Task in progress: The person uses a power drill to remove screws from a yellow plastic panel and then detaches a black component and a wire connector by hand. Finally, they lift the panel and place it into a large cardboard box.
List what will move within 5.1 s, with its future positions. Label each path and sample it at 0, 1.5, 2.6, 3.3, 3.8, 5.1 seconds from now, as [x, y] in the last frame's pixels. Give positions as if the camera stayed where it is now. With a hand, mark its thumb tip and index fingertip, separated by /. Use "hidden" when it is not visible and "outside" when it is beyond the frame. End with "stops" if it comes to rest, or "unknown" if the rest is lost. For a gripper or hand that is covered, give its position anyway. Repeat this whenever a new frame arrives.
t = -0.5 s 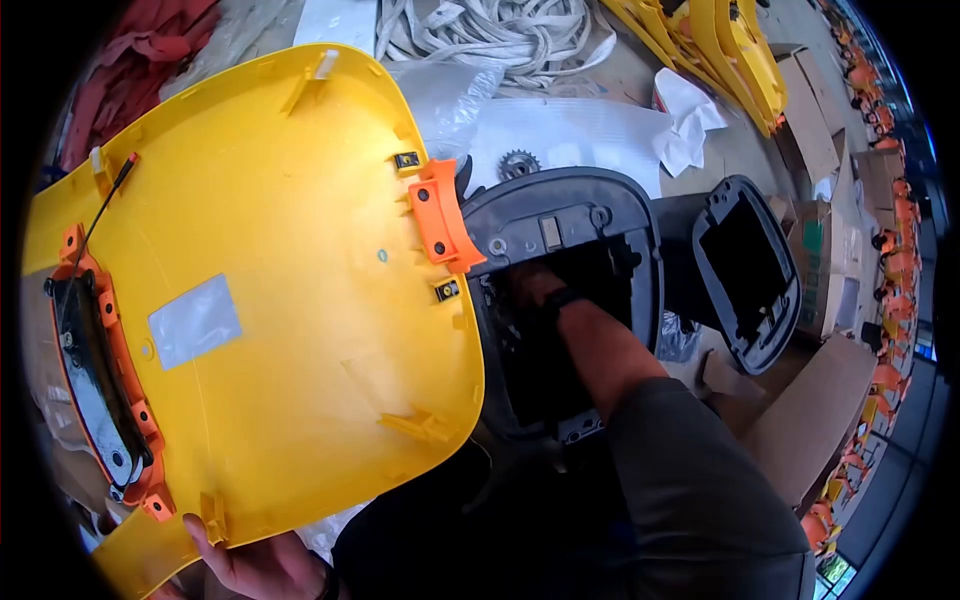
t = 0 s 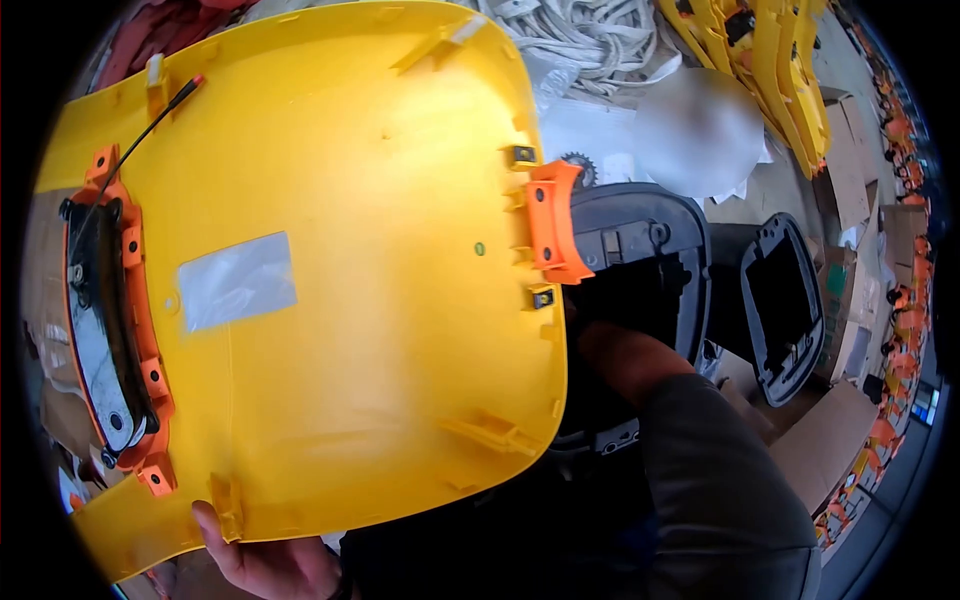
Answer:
yellow plastic panel with orange and black fittings: [322, 277] [818, 467] [806, 506] [790, 502] [767, 551] [765, 521]
small white plastic clip: hidden hidden [703, 586] [712, 590] outside outside
left hand: [197, 516]/[199, 458] [664, 563]/[644, 507] [667, 581]/[650, 534] [660, 572]/[639, 525] [667, 595]/[642, 558] [648, 575]/[643, 511]
right hand: [537, 333]/[540, 333] outside [696, 593]/[701, 581] [701, 597]/[713, 586] outside outside

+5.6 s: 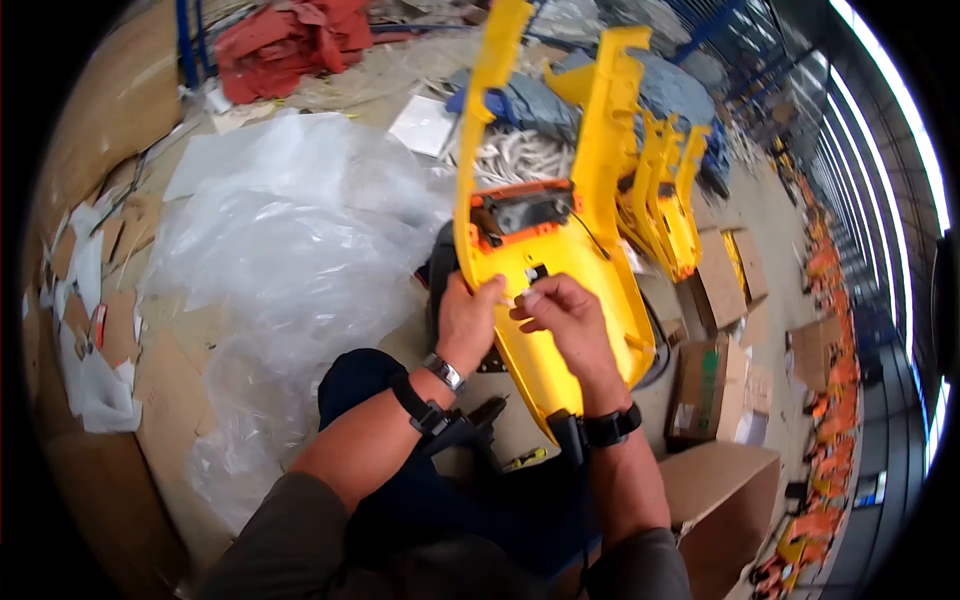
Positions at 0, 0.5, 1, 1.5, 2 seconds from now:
small white plastic clip: [509, 303] [485, 279] [479, 277] [478, 276] [470, 279]
left hand: [495, 276]/[486, 274] [479, 257]/[476, 259] [478, 255]/[474, 255] [475, 254]/[470, 254] [467, 254]/[464, 252]
right hand: [529, 297]/[526, 298] [593, 408]/[593, 400] [584, 413]/[579, 402] [572, 421]/[571, 410] [563, 410]/[561, 406]

